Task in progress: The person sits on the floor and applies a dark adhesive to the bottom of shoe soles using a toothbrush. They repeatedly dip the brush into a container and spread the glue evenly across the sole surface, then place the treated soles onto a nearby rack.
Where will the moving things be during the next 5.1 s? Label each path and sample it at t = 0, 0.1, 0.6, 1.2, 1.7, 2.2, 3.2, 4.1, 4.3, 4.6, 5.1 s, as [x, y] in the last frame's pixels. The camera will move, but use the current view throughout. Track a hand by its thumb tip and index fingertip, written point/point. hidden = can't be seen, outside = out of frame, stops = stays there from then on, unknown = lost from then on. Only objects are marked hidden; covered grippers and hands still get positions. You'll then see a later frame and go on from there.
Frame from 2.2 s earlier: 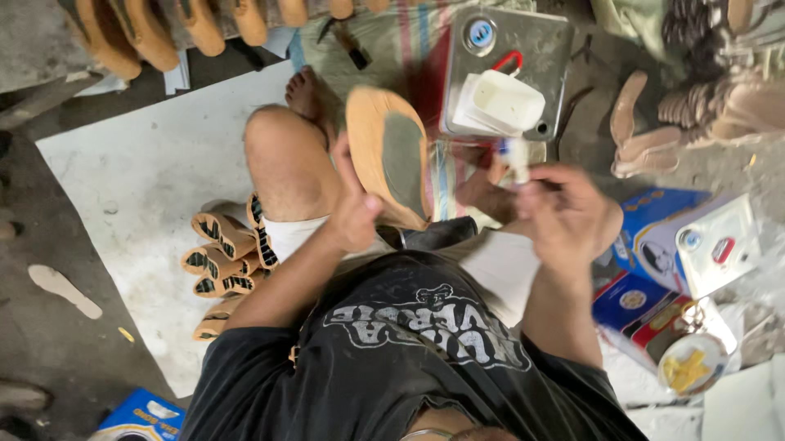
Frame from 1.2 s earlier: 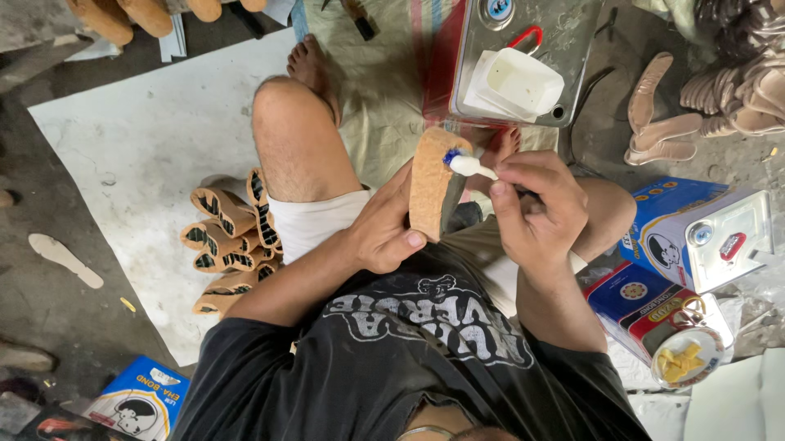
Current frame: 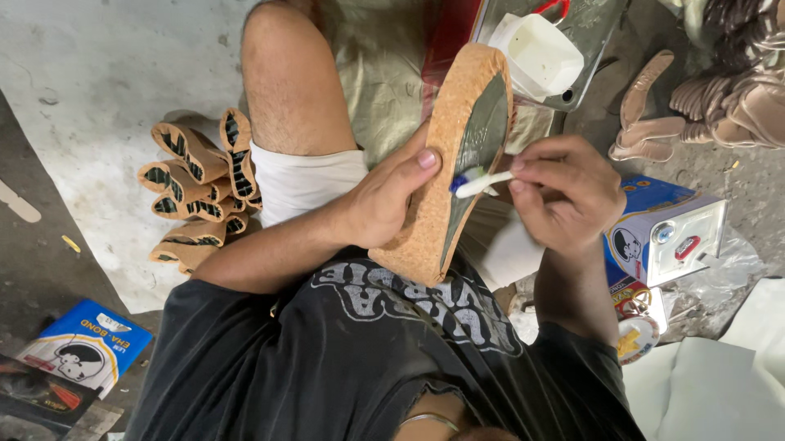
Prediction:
white and blue toothbrush: [505, 176] [502, 188] [520, 166] [537, 146] [511, 154] [485, 196] [483, 216] [582, 159] [552, 184] [548, 167] [528, 159]
cork wedge shoe sole: [451, 169] [451, 163] [401, 156] [419, 143] [451, 176] [433, 151] [439, 186] [464, 105] [408, 77] [427, 105] [430, 120]
left hand: [433, 154]/[469, 117] [433, 147]/[467, 107] [391, 117]/[430, 130] [396, 123]/[421, 133] [433, 167]/[462, 174] [414, 137]/[449, 149] [432, 144]/[462, 171] [363, 98]/[403, 55] [312, 55]/outside [395, 112]/[401, 0] [416, 147]/[406, 25]
right hand: [513, 168]/[521, 161] [510, 182]/[518, 174] [569, 53]/[574, 45] [543, 153]/[548, 142] [514, 158]/[524, 151] [489, 199]/[495, 192] [490, 216]/[495, 207] [550, 155]/[545, 155] [516, 183]/[514, 168] [547, 174]/[563, 163] [526, 164]/[538, 154]

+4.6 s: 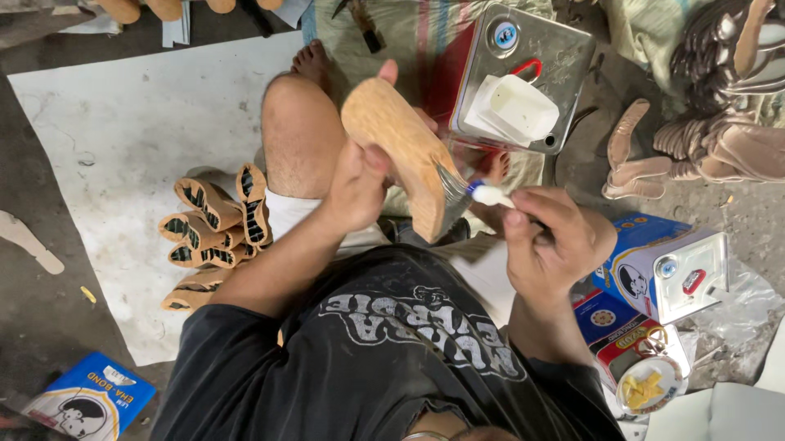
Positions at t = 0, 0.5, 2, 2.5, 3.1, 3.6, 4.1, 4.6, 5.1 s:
white and blue toothbrush: [512, 205] [492, 197] [496, 174] [496, 213] [536, 124] [500, 194] [466, 211] [443, 239] [435, 233]
cork wedge shoe sole: [402, 153] [404, 165] [422, 168] [417, 165] [395, 189] [408, 165] [412, 162] [408, 175] [413, 179]
left hand: [372, 158]/[380, 72] [389, 186]/[383, 90] [388, 151]/[395, 97] [370, 128]/[389, 93] [383, 148]/[418, 159] [390, 154]/[390, 117] [397, 157]/[383, 113] [386, 148]/[382, 107] [387, 147]/[395, 116]
right hand: [511, 210]/[524, 201] [491, 202]/[500, 193] [498, 175]/[508, 164] [504, 214]/[509, 205] [536, 127]/[535, 124] [505, 201]/[507, 189] [466, 211]/[470, 202] [447, 238]/[450, 231] [444, 232]/[442, 225]

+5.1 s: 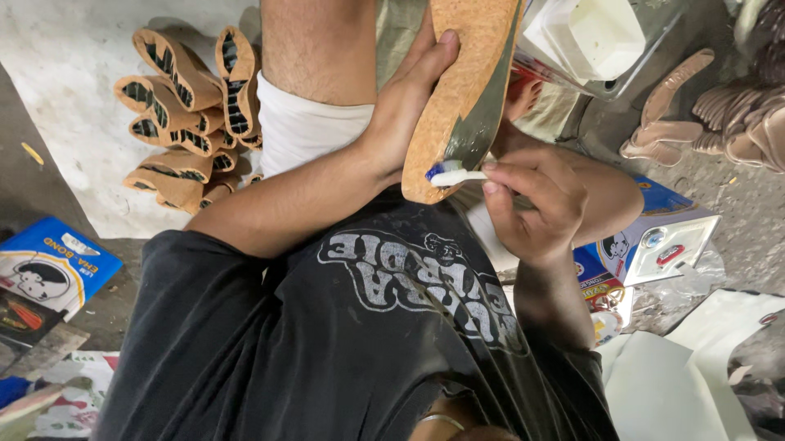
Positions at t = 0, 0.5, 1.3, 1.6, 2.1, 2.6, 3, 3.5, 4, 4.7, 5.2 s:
white and blue toothbrush: [481, 175] [493, 179] [551, 182] [707, 163] outside [579, 23] outside [581, 50] [683, 1] [701, 86] [694, 68]
cork wedge shoe sole: [466, 96] [476, 98] [540, 17] outside outside hidden hidden hidden hidden hidden hidden
cork wedge shoe sole: hidden hidden hidden hidden hidden hidden hidden hidden [256, 34] outside [577, 66]
left hand: [449, 40]/outside [464, 58]/[484, 40] outside outside outside outside outside [304, 92]/[276, 73] [289, 52]/[255, 27] [486, 66]/[496, 17] [533, 161]/[568, 83]
right hand: [492, 177]/[494, 168] [512, 179]/[507, 170] [482, 166]/[593, 88] [636, 140]/[687, 43] outside [525, 23]/outside outside [550, 49]/[581, 12] [679, 10]/outside [694, 113]/[710, 94] [684, 88]/[709, 66]

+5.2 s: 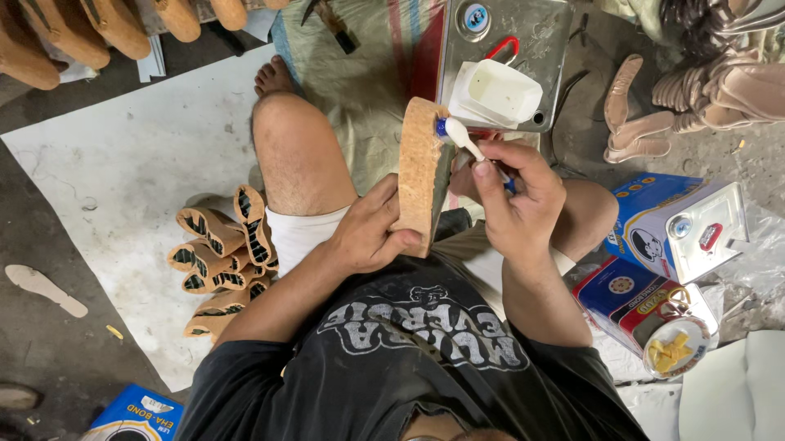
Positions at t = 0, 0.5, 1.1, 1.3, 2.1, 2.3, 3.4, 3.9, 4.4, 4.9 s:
white and blue toothbrush: [478, 154] [468, 159] [464, 180] [460, 188] [444, 238] [453, 235] [532, 140] [477, 178] [447, 159] [446, 146]
cork wedge shoe sole: [420, 175] [418, 183] [413, 181] [408, 177] [388, 182] [386, 185] [394, 117] [345, 132] [364, 152] [375, 168]
left hand: [421, 238]/[422, 185] [404, 243]/[417, 188] [397, 224]/[404, 165] [392, 212]/[401, 159] [365, 181]/[381, 139] [368, 178]/[390, 140] [285, 132]/[332, 91] [318, 147]/[332, 91] [358, 183]/[366, 123] [349, 167]/[371, 126]
right hand: [480, 166]/[485, 150] [478, 164]/[481, 153] [467, 179]/[471, 170] [464, 186]/[467, 176] [449, 231]/[448, 226] [461, 226]/[456, 221] [501, 139]/[484, 141] [481, 185]/[493, 168] [453, 165]/[458, 154] [458, 149]/[462, 138]

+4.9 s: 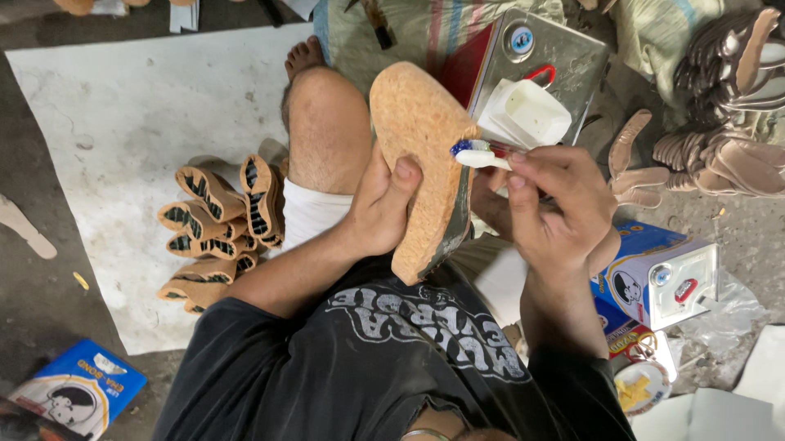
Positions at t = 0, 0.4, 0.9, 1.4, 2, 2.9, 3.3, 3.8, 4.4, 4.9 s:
white and blue toothbrush: [503, 163] [489, 188] [565, 169] [557, 161] [492, 198] [482, 214] [458, 244] [578, 219] [560, 198] [535, 124]
cork wedge shoe sole: [427, 169] [424, 153] [401, 169] [399, 161] [443, 166] [435, 168] [430, 174] [435, 203] [452, 162] [421, 136]
left hand: [407, 164]/[427, 128] [395, 144]/[418, 117] [372, 120]/[412, 124] [378, 151]/[412, 148] [421, 188]/[429, 136] [419, 176]/[426, 128] [411, 165]/[429, 132] [410, 175]/[459, 208] [404, 190]/[402, 117] [412, 189]/[390, 130]
right hand: [513, 169]/[522, 159] [494, 188]/[499, 179] [543, 155]/[546, 144] [562, 168]/[562, 161] [494, 205]/[497, 195] [485, 220]/[485, 210] [470, 240]/[467, 232] [520, 230]/[550, 171] [518, 199]/[542, 146] [540, 124]/[537, 118]

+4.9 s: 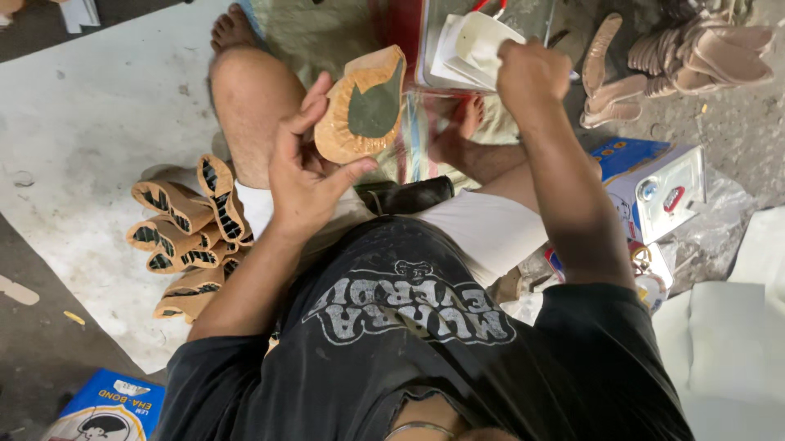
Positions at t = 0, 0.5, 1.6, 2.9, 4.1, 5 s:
white and blue toothbrush: [500, 54] [479, 169] [461, 184] [466, 167] [499, 171] [426, 128]
cork wedge shoe sole: [364, 105] [400, 116] [408, 197] [406, 191] outside outside
left hand: [370, 166]/[327, 107] [401, 205]/[369, 153] [404, 239]/[402, 155] [402, 230]/[398, 147] [408, 137]/[366, 42] outside
right hand: [505, 53]/[501, 46] [483, 170]/[480, 156] [476, 174]/[474, 166] [479, 166]/[475, 157] [427, 134]/[477, 88] [386, 113]/[398, 68]

